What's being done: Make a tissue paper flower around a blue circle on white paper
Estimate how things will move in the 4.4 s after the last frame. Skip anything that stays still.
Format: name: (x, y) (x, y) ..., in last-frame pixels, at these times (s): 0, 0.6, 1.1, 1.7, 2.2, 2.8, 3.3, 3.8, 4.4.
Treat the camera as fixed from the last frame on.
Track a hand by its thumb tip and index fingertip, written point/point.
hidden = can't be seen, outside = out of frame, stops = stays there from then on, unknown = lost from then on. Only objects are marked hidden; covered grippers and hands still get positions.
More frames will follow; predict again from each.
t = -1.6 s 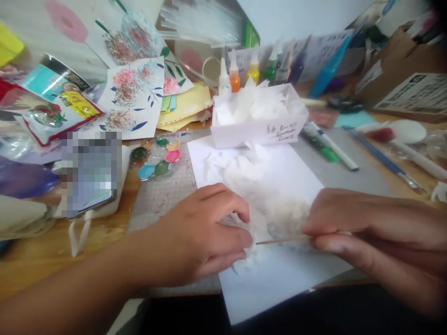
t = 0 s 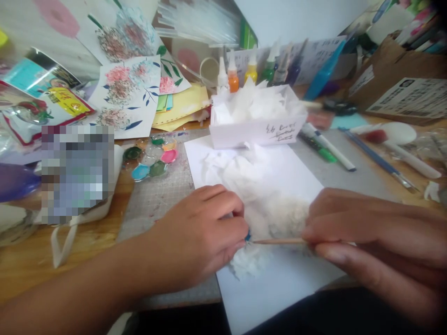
thin wooden stick: (293, 242) (287, 246) hidden hidden (321, 216) (293, 241) (281, 240) (285, 243) (282, 247)
small white tissue piece: hidden hidden hidden (259, 183) (252, 224) (256, 229) (250, 229) (250, 231) (250, 234)
left hand: (242, 238)/(240, 242) (245, 236)/(239, 242) (243, 240)/(245, 236) (242, 240)/(244, 234) (238, 239)/(245, 231) (236, 238)/(245, 229) (239, 240)/(243, 231) (240, 238)/(242, 231) (240, 237)/(240, 242)
right hand: (319, 253)/(310, 254) (310, 262)/(297, 262) unknown

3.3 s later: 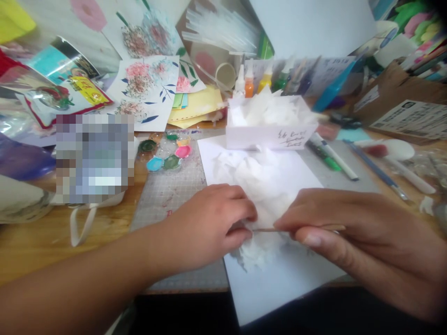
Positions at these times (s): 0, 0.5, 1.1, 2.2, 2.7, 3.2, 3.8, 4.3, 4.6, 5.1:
thin wooden stick: (297, 229) (301, 232) (298, 235) (275, 246) (298, 238) (299, 226) (306, 239) (319, 162) (306, 160) (305, 146)
small white tissue piece: (263, 221) (263, 223) (263, 226) (263, 233) hidden hidden hidden hidden hidden hidden
left hand: (249, 233)/(252, 225) (250, 231)/(252, 226) (252, 230)/(250, 235) (247, 232)/(249, 236) (239, 238)/(255, 249) (248, 240)/(262, 251) (257, 246)/(252, 244) (252, 238)/(260, 244) (254, 254)/(271, 254) (251, 267)/(264, 255)
right hand: (293, 238)/(280, 242) (304, 243)/(287, 246) (303, 247)/(288, 253) (312, 290)/(285, 268) (333, 273)/(300, 252) (316, 238)/(300, 238) (321, 246)/(303, 248) (309, 165)/(303, 165) (298, 161)/(294, 163) (302, 145)/(295, 146)

